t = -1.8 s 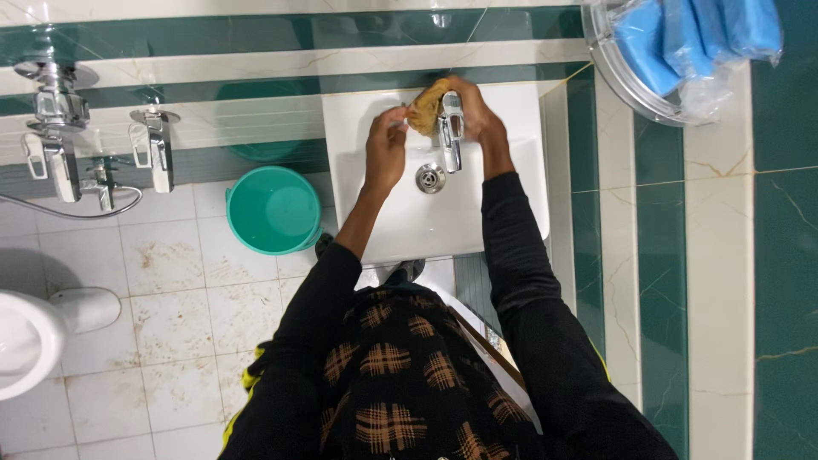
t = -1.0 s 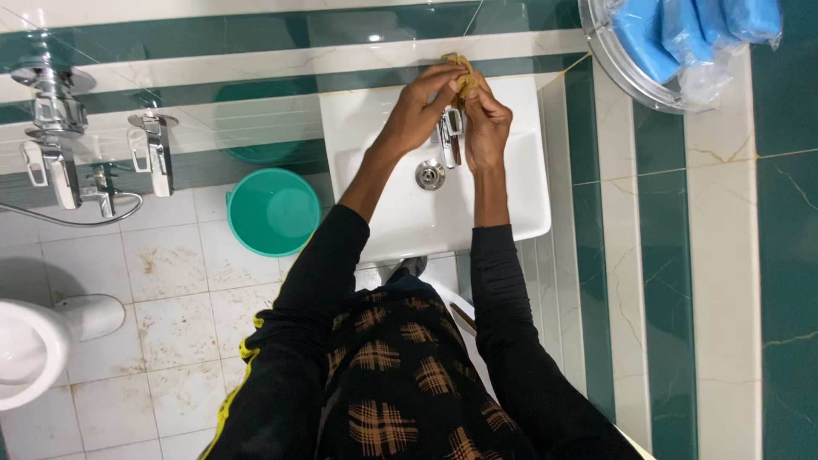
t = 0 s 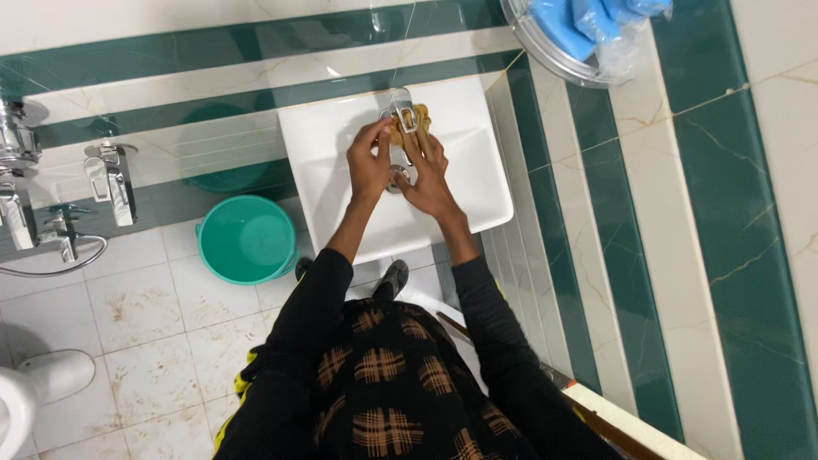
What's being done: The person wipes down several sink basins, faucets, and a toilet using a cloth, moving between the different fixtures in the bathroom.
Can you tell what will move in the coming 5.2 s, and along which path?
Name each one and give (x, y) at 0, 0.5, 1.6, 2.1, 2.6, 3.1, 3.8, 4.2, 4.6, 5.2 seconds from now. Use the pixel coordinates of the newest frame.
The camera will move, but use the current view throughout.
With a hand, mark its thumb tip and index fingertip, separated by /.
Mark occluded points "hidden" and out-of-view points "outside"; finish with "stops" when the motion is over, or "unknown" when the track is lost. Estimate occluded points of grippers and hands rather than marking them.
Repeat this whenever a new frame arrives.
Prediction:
yellow-brown cleaning cloth: (412, 125) (411, 146) (364, 130) (327, 120) (344, 107) (287, 117) (315, 175) (334, 224) (342, 240) (477, 220)
left hand: (388, 129)/(390, 116) (389, 159)/(390, 141) (349, 151)/(354, 126) (308, 143)/(311, 122) (325, 119)/(333, 95) (276, 132)/(275, 108) (307, 186)/(313, 169) (323, 225)/(330, 218) (341, 247)/(345, 234) (461, 230)/(474, 214)
right hand: (398, 179)/(404, 129) (413, 189)/(397, 164) (365, 163)/(374, 127) (336, 151)/(328, 112) (344, 131)/(349, 98) (301, 139)/(290, 109) (331, 197)/(316, 181) (354, 227)/(332, 217) (353, 247)/(352, 239) (475, 230)/(481, 228)

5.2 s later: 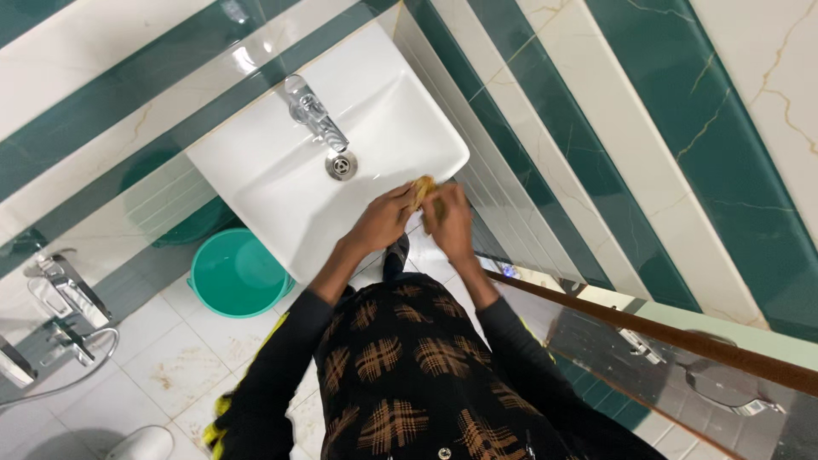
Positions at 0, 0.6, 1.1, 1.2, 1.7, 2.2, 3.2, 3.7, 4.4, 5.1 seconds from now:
yellow-brown cleaning cloth: (423, 190) (442, 150) (417, 65) (406, 37) (372, 28) (365, 65) (320, 119) (303, 126) (377, 42) (467, 118)
left hand: (411, 207)/(419, 186) (445, 163)/(434, 140) (406, 76)/(408, 59) (393, 57)/(395, 37) (372, 69)/(362, 33) (384, 98)/(365, 69) (336, 154)/(310, 125) (299, 154)/(284, 123) (394, 87)/(383, 50) (465, 138)/(475, 116)
right hand: (425, 201)/(430, 196) (454, 154)/(454, 141) (430, 70)/(421, 50) (415, 46)/(409, 19) (394, 52)/(373, 21) (393, 76)/(365, 55) (342, 135)/(329, 121) (330, 151)/(303, 131) (402, 41)/(381, 23) (503, 126)/(491, 102)

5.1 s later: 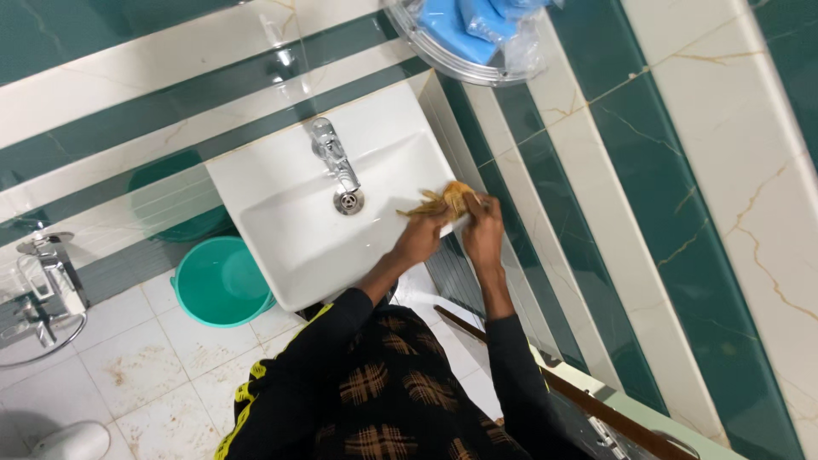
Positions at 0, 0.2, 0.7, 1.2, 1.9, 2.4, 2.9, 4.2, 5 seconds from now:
yellow-brown cleaning cloth: (444, 202) (434, 230) (305, 303) (226, 233) (246, 216) (255, 167) (253, 180) (354, 103) (444, 195)
left hand: (439, 220)/(452, 201) (432, 242)/(435, 228) (305, 317)/(307, 295) (214, 251)/(215, 230) (230, 242)/(239, 223) (253, 179)/(256, 164) (252, 196)/(257, 170) (385, 120)/(353, 91) (441, 217)/(445, 194)
right hand: (475, 216)/(467, 193) (453, 252)/(448, 232) (317, 320)/(310, 303) (245, 249)/(237, 235) (262, 227)/(261, 216) (268, 196)/(266, 181) (275, 210)/(266, 190) (385, 109)/(368, 86) (467, 225)/(461, 202)

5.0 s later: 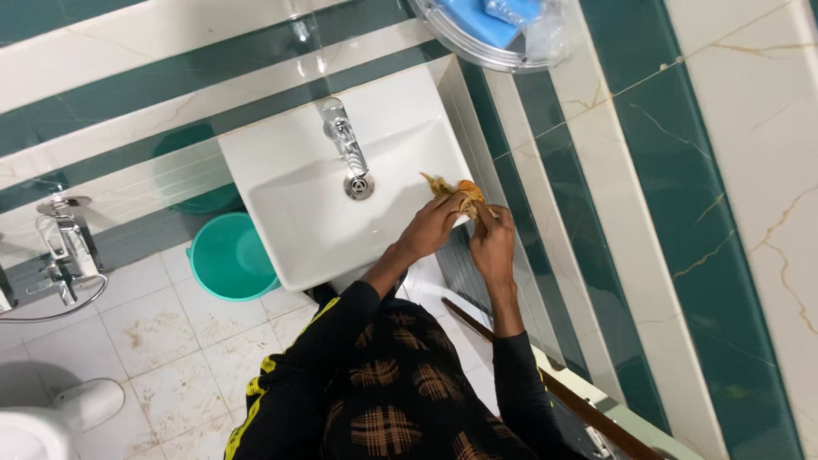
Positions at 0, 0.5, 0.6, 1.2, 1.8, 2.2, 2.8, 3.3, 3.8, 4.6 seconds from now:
yellow-brown cleaning cloth: (460, 195) (397, 125) (368, 117) (307, 122) (343, 116) (293, 164) (277, 143) (237, 160) (272, 276) (441, 228)
left hand: (455, 217)/(462, 194) (393, 107)/(392, 108) (369, 109)/(363, 106) (291, 125)/(299, 118) (310, 136)/(311, 108) (258, 197)/(265, 159) (249, 171)/(253, 135) (240, 190)/(217, 165) (271, 298)/(259, 269) (441, 245)/(437, 223)
right hand: (481, 226)/(477, 204) (407, 134)/(401, 115) (382, 126)/(372, 111) (341, 130)/(322, 120) (364, 157)/(352, 128) (294, 203)/(288, 177) (288, 167)/(271, 127) (262, 202)/(231, 167) (272, 308)/(271, 271) (450, 249)/(442, 224)

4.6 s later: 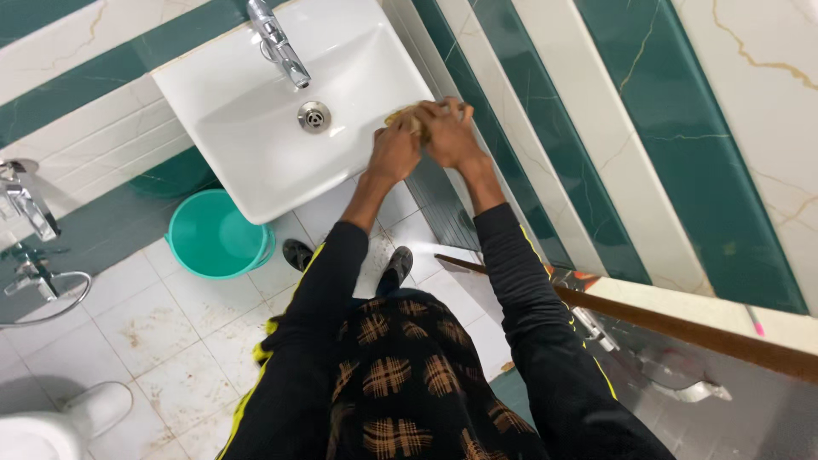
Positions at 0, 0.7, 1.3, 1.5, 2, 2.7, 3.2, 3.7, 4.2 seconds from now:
yellow-brown cleaning cloth: (412, 120) (358, 174) (208, 87) (177, 53) (174, 72) (181, 107) (280, 89) (282, 53) (311, 128)
left hand: (415, 141)/(408, 119) (352, 185)/(353, 174) (198, 116)/(194, 107) (191, 93)/(169, 52) (180, 97)/(175, 74) (192, 91)/(183, 71) (263, 101)/(252, 83) (275, 52)/(256, 31) (300, 128)/(297, 111)
right hand: (423, 140)/(411, 114) (370, 191)/(356, 164) (242, 107)/(219, 80) (231, 76)/(205, 47) (207, 103)/(186, 73) (213, 99)/(189, 75) (294, 105)/(288, 84) (294, 51)/(284, 34) (319, 147)/(321, 133)

